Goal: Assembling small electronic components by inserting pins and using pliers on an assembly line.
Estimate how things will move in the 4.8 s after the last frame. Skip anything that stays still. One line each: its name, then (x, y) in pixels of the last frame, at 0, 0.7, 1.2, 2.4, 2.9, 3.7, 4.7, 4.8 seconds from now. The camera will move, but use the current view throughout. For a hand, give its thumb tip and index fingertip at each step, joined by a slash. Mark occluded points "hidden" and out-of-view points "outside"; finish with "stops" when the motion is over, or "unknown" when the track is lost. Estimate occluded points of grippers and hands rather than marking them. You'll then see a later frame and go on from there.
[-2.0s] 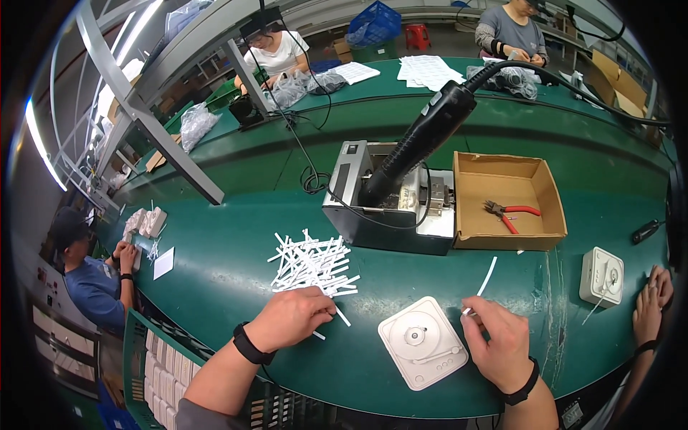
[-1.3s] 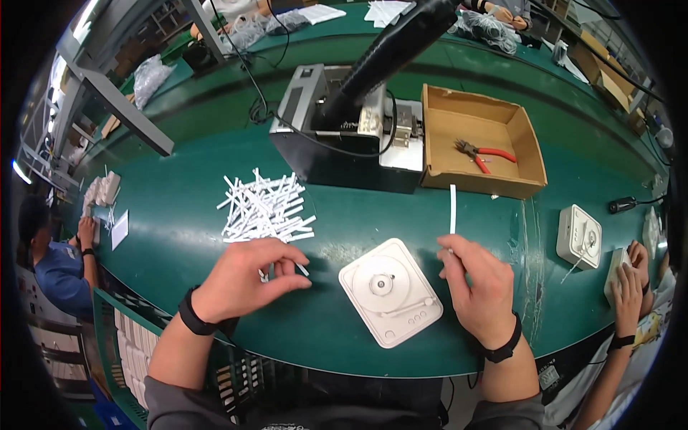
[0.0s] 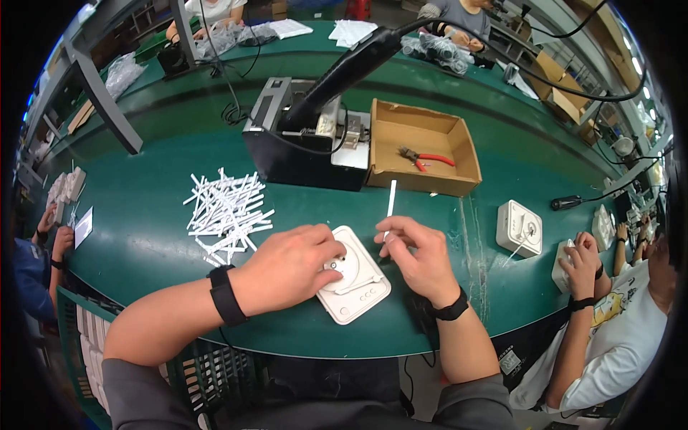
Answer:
white turntable-shaped device: (349, 276) (335, 281) (332, 284) (335, 289) stops
thin white strip: (390, 207) (366, 217) (364, 222) (363, 245) (357, 258) (371, 265) (358, 261) (356, 262)
left hand: (334, 275)/(337, 258) (329, 262)/(324, 255) (317, 270)/(322, 255) (339, 271)/(338, 260) (333, 264)/(336, 260) (345, 274)/(344, 266) (336, 261)/(336, 256) (337, 261)/(336, 258)
right hand: (393, 236)/(379, 226) (363, 250)/(357, 233) (352, 259)/(353, 243) (369, 252)/(365, 239) (363, 262)/(359, 256) (359, 272)/(361, 266) (364, 264)/(357, 257) (363, 265)/(359, 259)

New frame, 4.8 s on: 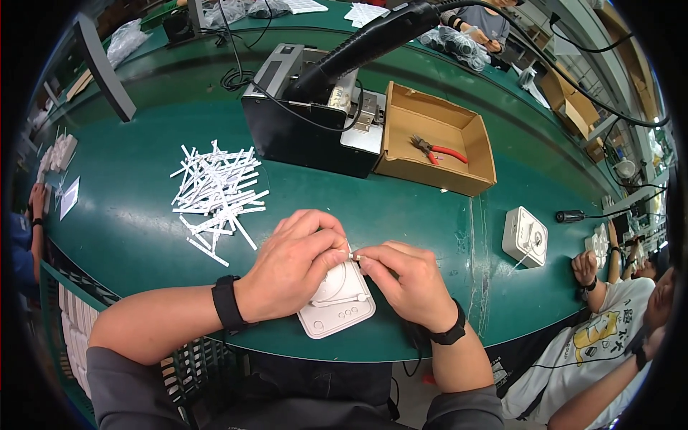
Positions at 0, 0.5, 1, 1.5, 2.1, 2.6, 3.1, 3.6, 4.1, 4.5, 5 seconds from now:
white turntable-shaped device: (334, 290) (334, 290) (334, 290) (336, 295) (341, 300) (343, 296) (342, 298) (342, 296) (325, 276) (483, 242) (530, 234)
thin white strip: (358, 258) (356, 260) (356, 266) (353, 272) (353, 274) (354, 269) (354, 275) (354, 272) (395, 259) hidden hidden
left hand: (338, 256)/(337, 251) (342, 261)/(339, 257) (342, 266)/(339, 264) (343, 272)/(339, 270) (341, 274)/(339, 273) (341, 267)/(337, 269) (343, 276)/(340, 274) (339, 260)/(335, 251) (276, 156)/(274, 161) (106, 173)/(111, 167) (170, 392)/(164, 379)
right hand: (366, 261)/(362, 254) (362, 264)/(362, 257) (362, 272)/(362, 268) (355, 278)/(356, 275) (360, 282)/(354, 275) (359, 275)/(358, 273) (359, 283)/(359, 282) (362, 285)/(361, 270) (309, 328)/(351, 269) (473, 285)/(502, 253) (276, 288)/(262, 259)

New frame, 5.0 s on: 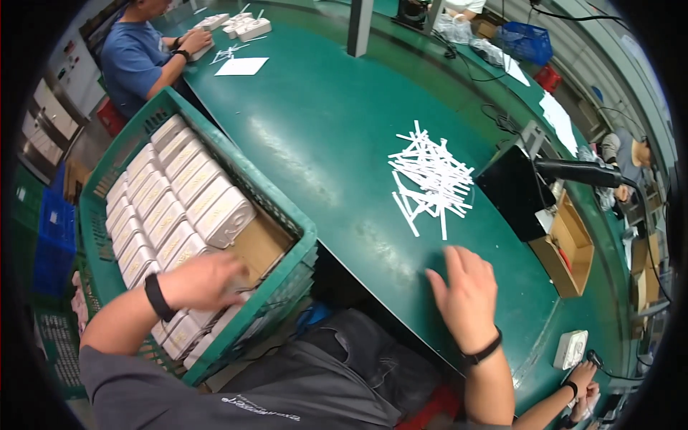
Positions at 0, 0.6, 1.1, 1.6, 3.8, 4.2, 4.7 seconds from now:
white turntable-shaped device: hidden hidden hidden hidden (210, 266) (202, 273) (319, 246)
thin white strip: (405, 214) (409, 210) (402, 296) (446, 274) (522, 268) (518, 264) (515, 270)
left hand: (239, 290)/(243, 275) (237, 311)/(248, 296) (227, 310)/(242, 289) (229, 284)/(242, 253) (208, 291)/(205, 262) (159, 259)/(163, 239) (242, 263)/(248, 208)
right hand: (437, 276)/(449, 251) (412, 250)/(421, 239) (405, 327)/(412, 324) (444, 300)/(450, 300) (507, 284)/(503, 287) (512, 272)/(506, 276) (513, 279)/(508, 280)

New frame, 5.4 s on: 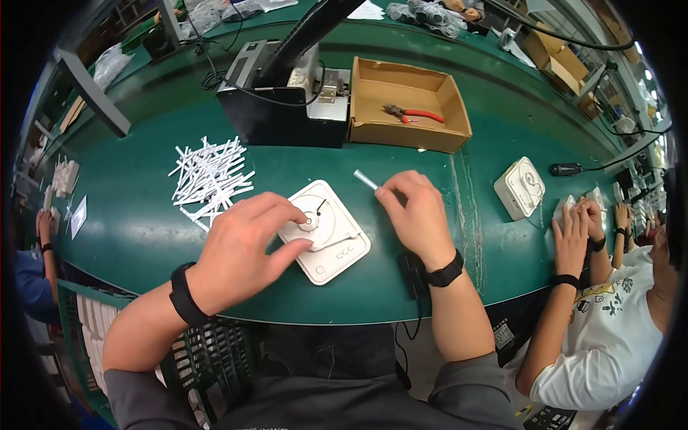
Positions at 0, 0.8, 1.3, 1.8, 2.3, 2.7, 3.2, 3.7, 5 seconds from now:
white turntable-shaped device: (323, 232) (324, 232) (325, 234) (325, 236) (323, 245) (323, 247) (321, 246) (336, 255) (321, 253)
thin white strip: (369, 182) (358, 193) (346, 199) (356, 213) (354, 224) (362, 228) (350, 226) hidden (335, 237)
left hand: (304, 250)/(301, 226) (316, 218)/(317, 210) (320, 219)/(322, 214) (320, 218)/(321, 220) (323, 228)/(322, 231) (325, 229)/(321, 230) (323, 228)/(322, 228) (327, 232)/(327, 229) (320, 236)/(320, 238)
right hand: (379, 192)/(387, 188) (364, 196)/(362, 197) (351, 203)/(345, 199) (344, 219)/(339, 210) (344, 230)/(339, 222) (344, 232)/(342, 227) (336, 233)/(331, 226) (338, 238)/(329, 229) (335, 241)/(340, 242)

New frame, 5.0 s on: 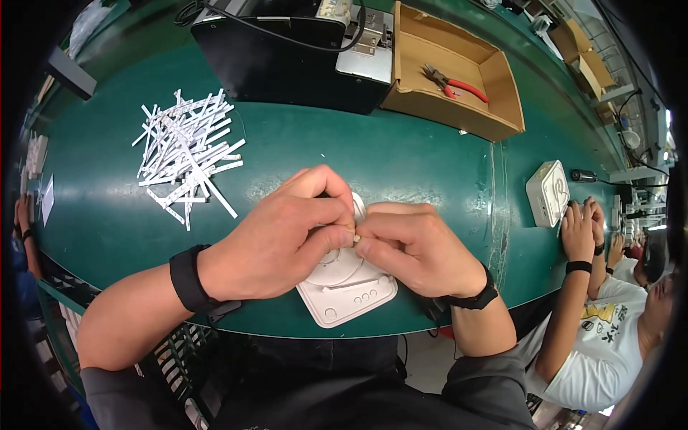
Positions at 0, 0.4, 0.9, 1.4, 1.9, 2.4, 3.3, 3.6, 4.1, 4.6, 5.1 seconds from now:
white turntable-shaped device: (344, 269) (336, 262) (331, 241) (525, 183) stops
white turntable-shaped device: hidden hidden hidden hidden hidden hidden hidden (172, 367) (125, 368) (268, 305) (316, 254)
thin white strip: (359, 239) (354, 239) (390, 212) hidden hidden hidden hidden hidden hidden (547, 175) (547, 175)
thin white strip: (219, 197) (219, 197) (219, 192) (219, 188) (219, 185) (300, 188) (347, 209) (349, 203) (352, 206) (383, 194) (353, 205)
left hand: (339, 236)/(338, 239) (335, 230)/(331, 226) (313, 272)/(311, 248) (303, 387)/(300, 368) unknown
right hand: (359, 246)/(364, 246) (356, 251)/(360, 237) (312, 298)/(366, 231) (497, 210)/(531, 192) (243, 176)/(250, 157) (317, 162)/(322, 162) (364, 176)/(361, 176) (364, 176)/(361, 175) (367, 180)/(365, 178) (381, 170)/(378, 167) (372, 200)/(377, 190)

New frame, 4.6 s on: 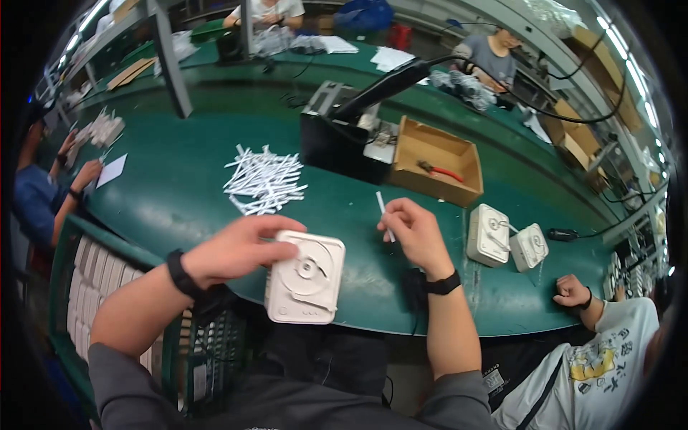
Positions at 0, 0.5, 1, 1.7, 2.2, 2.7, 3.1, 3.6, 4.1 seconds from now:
white turntable-shaped device: (305, 276) (344, 248) (329, 256) (358, 254) (363, 262) (324, 253) (328, 255) (331, 268) (331, 268)
thin white strip: (385, 215) (370, 217) (380, 218) (394, 219) (387, 220) (352, 242) (361, 245) (355, 256) (354, 257)
left hand: (292, 249)/(300, 234) (344, 229)/(348, 210) (300, 204)/(304, 197) (326, 230)/(335, 212) (363, 253)/(372, 238) (328, 239)/(333, 232) (336, 242)/(337, 240) (340, 253)/(339, 251) (340, 254)/(340, 251)
right hand: (387, 216)/(386, 215) (380, 228)/(383, 221) (331, 233)/(343, 227) (390, 225)/(385, 223) (389, 224)/(383, 227) (354, 245)/(349, 249) (362, 250)/(363, 250) (359, 261)/(360, 260) (359, 262)/(361, 261)

